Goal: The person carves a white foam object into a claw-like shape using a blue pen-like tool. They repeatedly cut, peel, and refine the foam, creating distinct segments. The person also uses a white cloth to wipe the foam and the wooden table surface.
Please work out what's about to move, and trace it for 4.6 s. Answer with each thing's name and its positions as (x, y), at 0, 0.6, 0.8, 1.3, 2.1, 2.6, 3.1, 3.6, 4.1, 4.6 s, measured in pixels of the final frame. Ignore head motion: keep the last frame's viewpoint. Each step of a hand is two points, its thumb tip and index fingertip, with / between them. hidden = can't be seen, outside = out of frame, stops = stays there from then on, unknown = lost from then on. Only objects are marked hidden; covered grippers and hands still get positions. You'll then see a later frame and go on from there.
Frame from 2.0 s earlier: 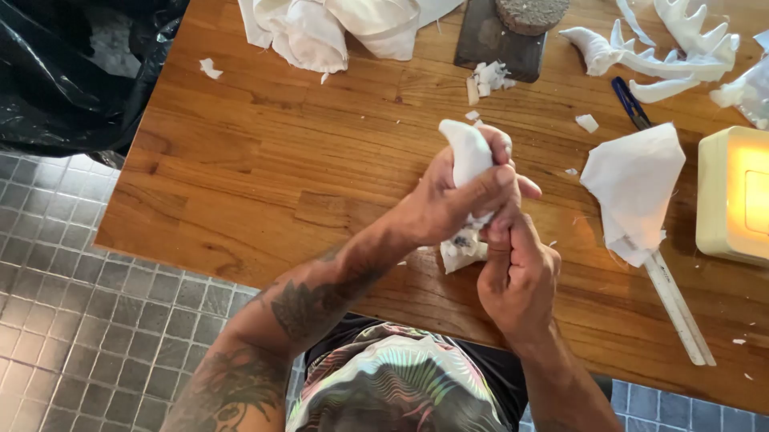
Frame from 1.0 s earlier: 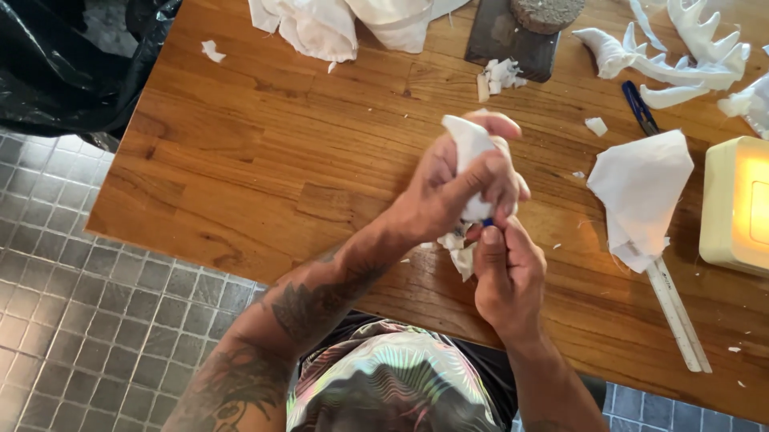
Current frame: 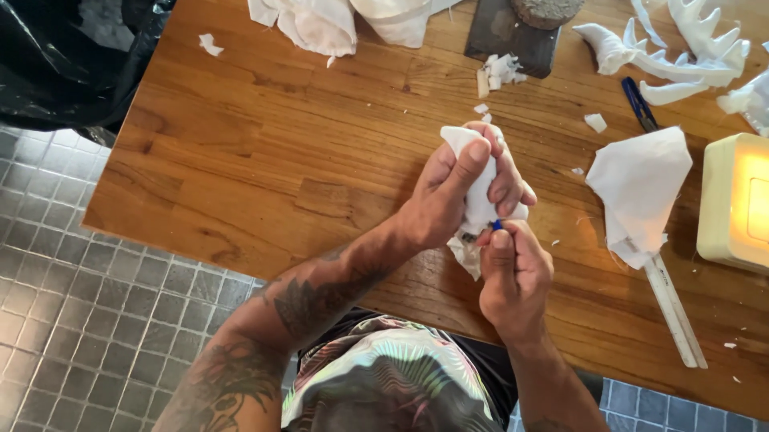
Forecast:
white stuffed claw-shaped piece: (476, 202) (476, 201) (479, 205) (486, 211) (478, 195) (482, 204) (473, 187) (479, 196) (460, 190) (472, 182)
blue pen-like tool: (496, 227) (491, 225) (495, 228) hidden hidden hidden (489, 204) hidden hidden hidden
left hand: (478, 143)/(502, 149) (480, 143)/(501, 148) (491, 153)/(506, 159) (516, 175)/(521, 187) (472, 145)/(497, 137) (488, 160)/(508, 175) (456, 124)/(484, 121) (486, 154)/(516, 160) (453, 130)/(475, 146) (476, 121)/(505, 147)
right hand: (503, 232)/(479, 247) (498, 228)/(475, 250) (504, 233)/(483, 248) (506, 211)/(492, 241) (494, 209)/(482, 235) (497, 203)/(481, 225) (495, 209)/(476, 226) (491, 197)/(476, 203) (486, 208)/(486, 226) (489, 191)/(486, 202)

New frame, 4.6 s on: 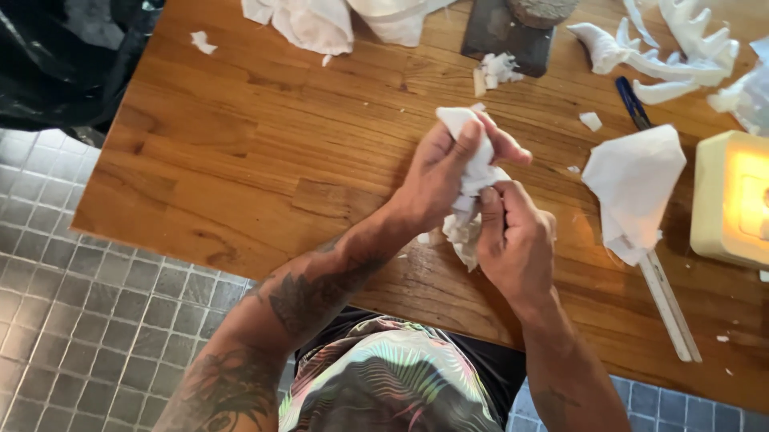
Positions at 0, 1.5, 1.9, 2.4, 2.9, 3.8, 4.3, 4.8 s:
white stuffed claw-shaped piece: (472, 182) (459, 174) (446, 162) (458, 160) (478, 153) (487, 175) (484, 177) (481, 183)
blue pen-like tool: hidden (482, 176) (513, 179) (518, 180) (524, 182) stops
left hand: (476, 122)/(504, 147) (456, 113)/(473, 106) (417, 88)/(431, 84) (445, 100)/(453, 71) (467, 102)/(472, 77) (505, 158)/(480, 128) (505, 138)/(494, 132) (497, 156)/(492, 148)
right hand: (488, 192)/(485, 202) (490, 186)/(484, 199) (525, 197)/(524, 203) (438, 187)/(462, 126) (514, 138)/(524, 132) (509, 135)/(517, 126) (497, 143)/(513, 106) (509, 146)/(510, 137)

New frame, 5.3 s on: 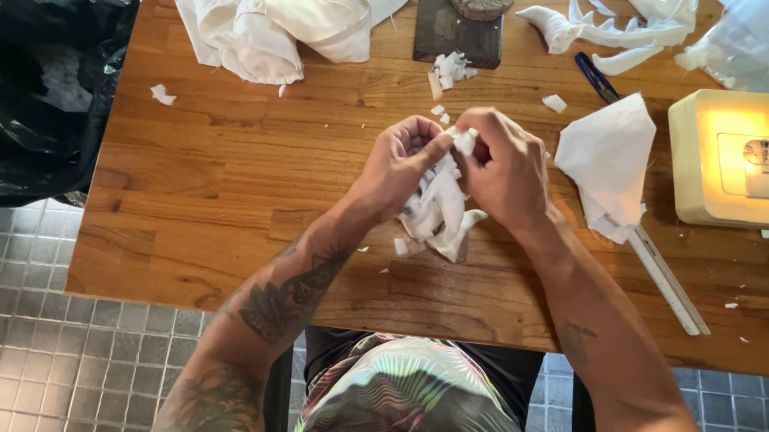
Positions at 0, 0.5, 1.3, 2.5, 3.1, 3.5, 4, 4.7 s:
white stuffed claw-shaped piece: (441, 192) (442, 184) (450, 202) (396, 145) (414, 147) (413, 153) (415, 146) (416, 163)
left hand: (456, 138)/(450, 140) (444, 127)/(438, 134) (462, 167)/(460, 165) (414, 100)/(408, 104) (435, 110)/(431, 109) (432, 111)/(432, 113) (426, 108)/(426, 110) (438, 132)/(431, 132)
right hand: (459, 139)/(457, 122) (448, 171)/(454, 147) (465, 164)/(460, 145) (440, 145)/(436, 146) (463, 115)/(464, 108) (434, 122)/(429, 100) (433, 136)/(426, 121) (439, 125)/(456, 132)

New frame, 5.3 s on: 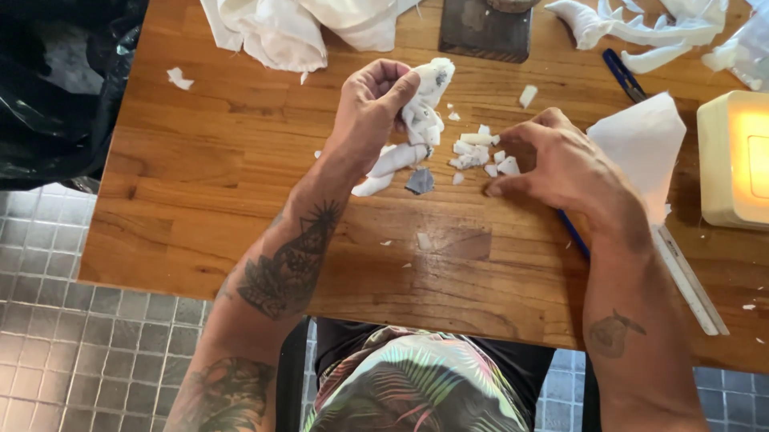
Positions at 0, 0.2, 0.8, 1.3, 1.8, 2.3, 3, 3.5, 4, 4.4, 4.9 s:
white stuffed claw-shaped piece: (416, 130) (423, 133) (428, 136) (435, 156) (448, 162) (452, 159) (448, 169) (451, 173) (451, 171) (447, 167) (439, 162)
left hand: (417, 76)/(413, 83) (425, 83)/(419, 89) (434, 90)/(428, 95) (449, 104)/(450, 108) (471, 128)/(469, 127) (468, 128)/(469, 125) (469, 144)/(466, 146) (478, 149)/(479, 118) (468, 148)/(473, 122) (455, 145)/(474, 134) (445, 125)/(461, 112)
right hand: (484, 193)/(501, 139) (486, 194)/(489, 149) (425, 174)/(425, 165) (450, 116)/(461, 109) (477, 110)/(485, 109) (468, 127)/(478, 117) (472, 135)/(478, 131) (471, 131)/(478, 122) (472, 134)/(475, 118) (470, 148)/(471, 123) (457, 155)/(473, 131)

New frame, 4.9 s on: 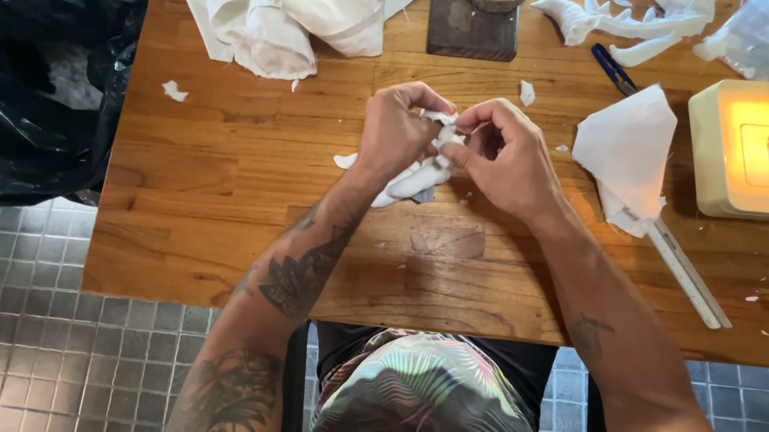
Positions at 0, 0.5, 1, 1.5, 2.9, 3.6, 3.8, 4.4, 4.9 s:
white stuffed claw-shaped piece: (430, 162) (424, 139) (430, 130) (434, 133) (424, 125) (429, 125) (426, 124) (433, 124) (436, 127)
left hand: (435, 126)/(450, 112) (425, 94)/(428, 85) (425, 80)/(405, 56) (435, 118)/(423, 125) (422, 105)/(413, 110) (423, 102)/(421, 110) (418, 99)/(420, 105) (427, 105)/(419, 108) (421, 100)/(422, 106)
right hand: (446, 154)/(462, 130) (445, 148)/(457, 138) (454, 118)/(456, 123) (478, 107)/(479, 106) (424, 91)/(435, 71) (426, 99)/(462, 86) (425, 103)/(448, 108) (448, 106)/(465, 85) (426, 112)/(461, 98)

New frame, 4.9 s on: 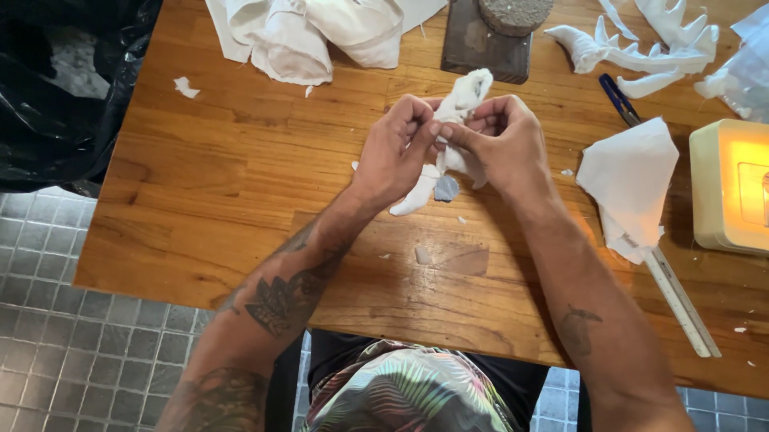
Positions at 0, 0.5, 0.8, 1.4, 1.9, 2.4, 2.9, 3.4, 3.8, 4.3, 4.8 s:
blue pen-like tool: (574, 247) (574, 247) (574, 247) (574, 247) (574, 247) (574, 247) (574, 247) (574, 247) (567, 207) (481, 175) (487, 176)
left hand: (435, 120)/(435, 125) (454, 137)/(452, 145) (455, 120)/(445, 121) (451, 132)/(436, 104) (451, 150)/(471, 76) (443, 146)/(454, 145) (460, 158)/(462, 136) (445, 122)/(433, 120) (460, 148)/(452, 123) (457, 128)/(456, 122) (462, 161)/(461, 98)
right hand: (438, 132)/(473, 120) (453, 133)/(459, 122) (457, 121)/(463, 132) (450, 138)/(462, 131) (456, 154)/(462, 157) (487, 129)/(496, 135) (497, 115)/(501, 108) (633, 219)/(640, 219) (562, 235)/(567, 229) (485, 192)/(482, 180) (493, 191)/(490, 176)

